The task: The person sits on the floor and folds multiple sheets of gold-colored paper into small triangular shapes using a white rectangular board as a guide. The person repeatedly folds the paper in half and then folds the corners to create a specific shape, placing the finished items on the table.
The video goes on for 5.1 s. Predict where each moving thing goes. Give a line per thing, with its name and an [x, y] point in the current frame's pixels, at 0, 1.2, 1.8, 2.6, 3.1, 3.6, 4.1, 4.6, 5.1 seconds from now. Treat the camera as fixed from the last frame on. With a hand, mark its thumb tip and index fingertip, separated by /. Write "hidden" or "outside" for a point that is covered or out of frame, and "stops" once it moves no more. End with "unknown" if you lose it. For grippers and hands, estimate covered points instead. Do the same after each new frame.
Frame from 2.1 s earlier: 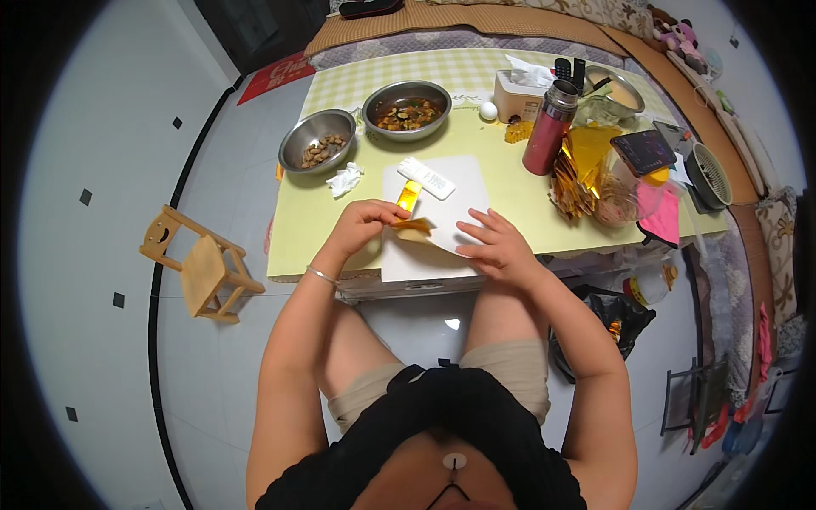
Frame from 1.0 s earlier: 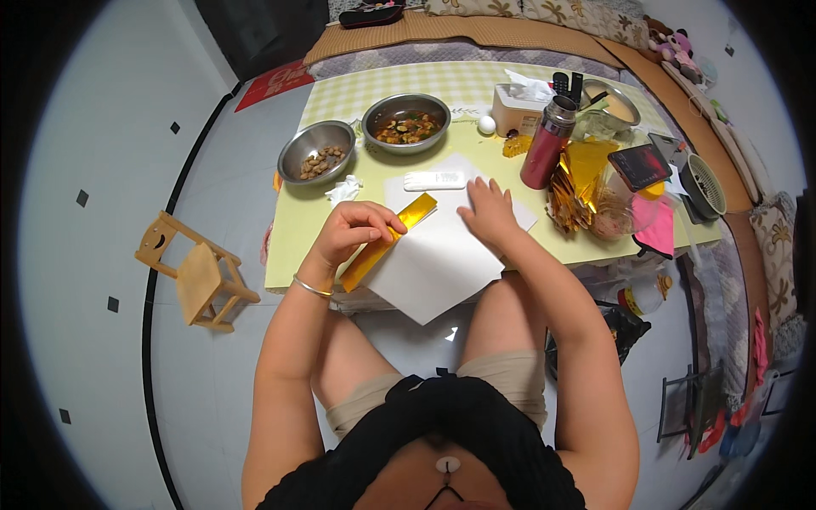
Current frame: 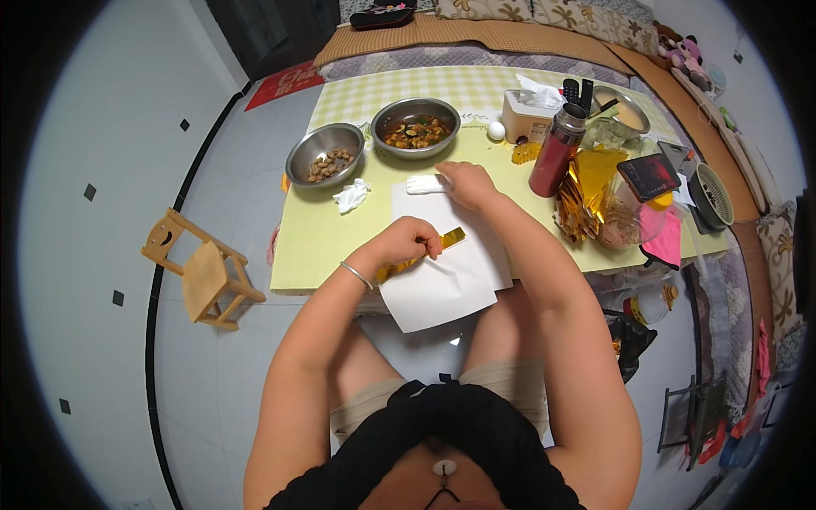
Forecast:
gold foil paper sheet with white back: [436, 283] [438, 273] [440, 254] [440, 247] [442, 241] [442, 240] [444, 237] [438, 240] [436, 239]
left hand: [421, 252]/[433, 256] [392, 313]/[411, 274] [405, 265]/[403, 261] [404, 244]/[399, 242] [411, 243]/[410, 231] [451, 291]/[442, 246] [449, 304]/[449, 252] [435, 296]/[422, 240] [424, 294]/[415, 255]
right hand: [449, 181]/[441, 174] [474, 297]/[465, 244] [476, 257]/[476, 249] [474, 237]/[482, 232] [474, 233]/[486, 234] [477, 232]/[486, 234] [430, 285]/[438, 242] [467, 265]/[468, 233] [472, 256]/[469, 240]

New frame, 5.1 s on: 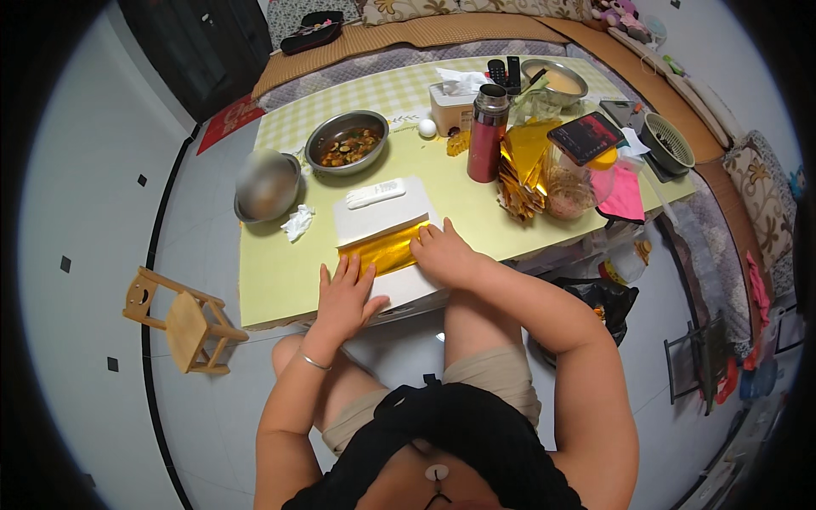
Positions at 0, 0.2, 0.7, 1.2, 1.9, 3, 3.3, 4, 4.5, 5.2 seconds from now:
left hand: [385, 302]/[369, 267] [385, 271]/[377, 270] [395, 264]/[389, 263] [390, 258]/[383, 266] [346, 271]/[355, 252] [361, 277]/[352, 260] [361, 277]/[352, 259] [368, 286]/[373, 270] [372, 256]/[359, 243] [421, 316]/[401, 269]
right hand: [425, 256]/[420, 241] [423, 249]/[426, 245] [418, 257]/[426, 251] [416, 250]/[427, 239] [406, 310]/[387, 264] [397, 274]/[407, 275] [397, 274]/[408, 275] [396, 276]/[381, 260] [409, 237]/[381, 212] [407, 268]/[392, 231]

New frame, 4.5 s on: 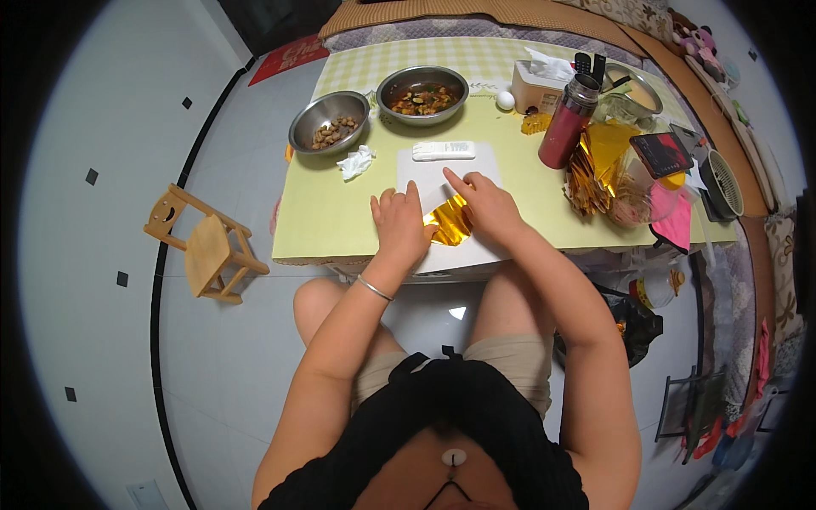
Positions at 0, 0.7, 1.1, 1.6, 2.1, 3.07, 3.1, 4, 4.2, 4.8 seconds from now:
gold foil paper sheet with white back: [449, 218] [444, 222] [448, 228] [439, 223] [436, 211] [542, 204] [547, 195] [609, 142] stops
gold foil paper sheet with white back: hidden hidden hidden hidden hidden hidden hidden [468, 201] [468, 201] [442, 210]
left hand: [426, 214]/[417, 197] [462, 286]/[454, 233] [421, 257]/[419, 225] [400, 235]/[396, 228] [389, 221]/[387, 216] [486, 217]/[483, 221] [495, 212]/[492, 216] [548, 212]/[534, 202] [455, 268]/[451, 241] [425, 236]/[426, 233]
right hand: [468, 203]/[446, 171] [458, 234]/[451, 194] [478, 239]/[463, 203] [481, 227]/[480, 215] [484, 217]/[480, 211] [587, 235]/[580, 229] [599, 232]/[591, 221] [572, 272]/[567, 266] [550, 269]/[544, 265] [514, 251]/[515, 220]

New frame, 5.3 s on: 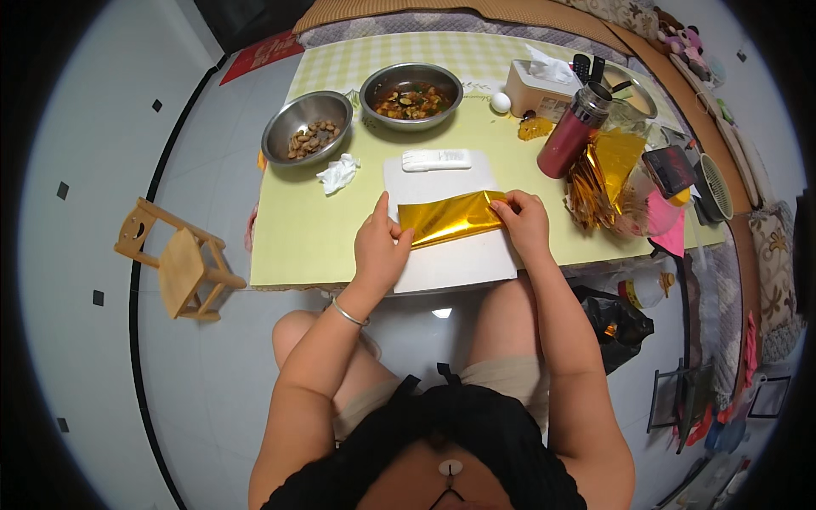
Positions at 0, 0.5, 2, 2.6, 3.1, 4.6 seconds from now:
gold foil paper sheet with white back: [450, 217] [452, 208] [457, 213] [458, 216] [462, 218] [475, 246]
left hand: [409, 232]/[387, 197] [404, 219]/[394, 189] [405, 218]/[399, 193] [398, 209]/[400, 206] [393, 206]/[392, 209] [430, 240]/[456, 226]
right hand: [494, 205]/[502, 199] [495, 202]/[505, 180] [494, 195]/[493, 182] [492, 193]/[490, 194] [489, 192]/[488, 199] [495, 221]/[496, 210]

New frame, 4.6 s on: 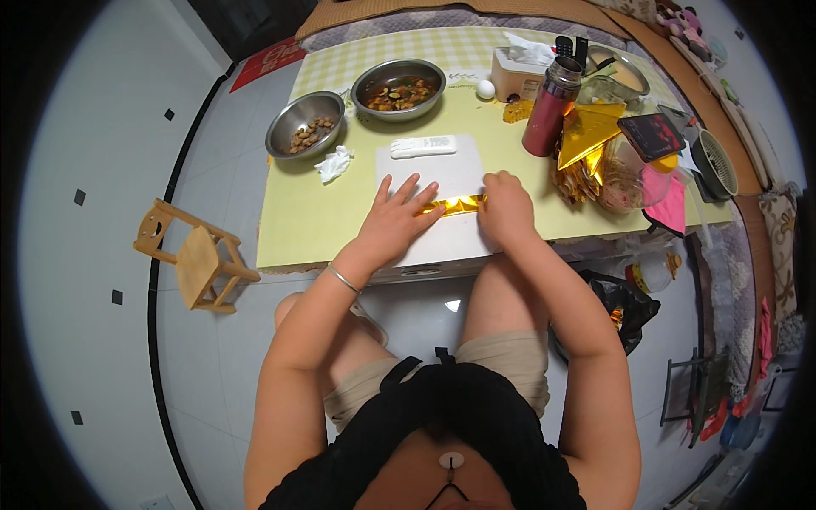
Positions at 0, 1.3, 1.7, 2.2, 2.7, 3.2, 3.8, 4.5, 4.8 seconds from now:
gold foil paper sheet with white back: [587, 130] [587, 130] [587, 130] [587, 130] [587, 130] [600, 117] [595, 121] [586, 141] [591, 135]
right hand: [483, 201]/[484, 191] [551, 187]/[567, 159] [532, 195]/[527, 178] [480, 232]/[479, 203] [484, 201]/[481, 183] [577, 145]/[584, 132] [579, 140]/[585, 120] [570, 167]/[571, 144] [584, 154]/[580, 137]

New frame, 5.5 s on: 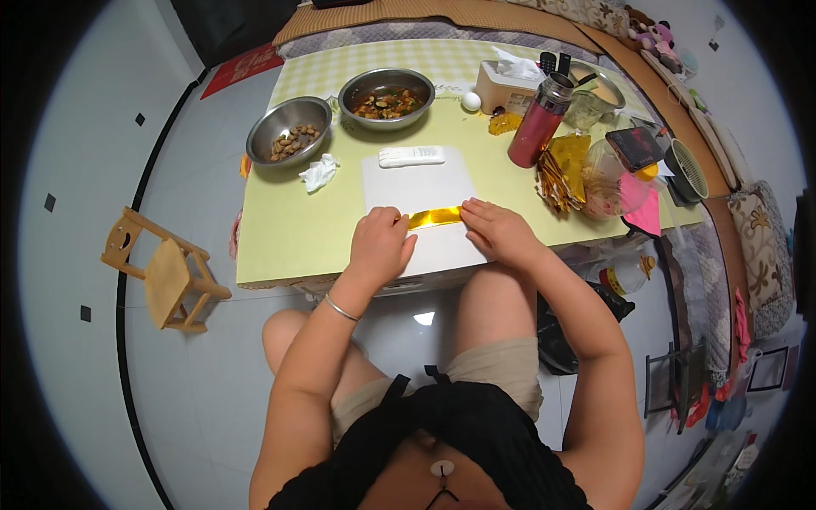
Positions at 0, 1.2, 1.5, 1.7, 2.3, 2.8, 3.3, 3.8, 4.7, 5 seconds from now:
gold foil paper sheet with white back: [435, 229] [431, 184] [446, 233] [421, 243] [426, 225] [425, 219] [419, 209] [422, 210] [421, 210] [415, 209]
left hand: [411, 239]/[408, 221] [404, 216]/[414, 211] [391, 224]/[410, 223] [392, 225]/[407, 217] [409, 259]/[403, 253] [393, 220]/[387, 219] [435, 257]/[424, 217] [446, 268]/[426, 213] [414, 270]/[387, 210] [399, 250]/[374, 206]
right hand: [470, 234]/[464, 211] [474, 207]/[480, 153] [466, 210]/[458, 170] [469, 247]/[457, 236] [459, 254]/[458, 247] [454, 208]/[459, 205] [452, 205]/[464, 205] [461, 198]/[470, 203] [462, 234]/[458, 212] [457, 227]/[452, 215]

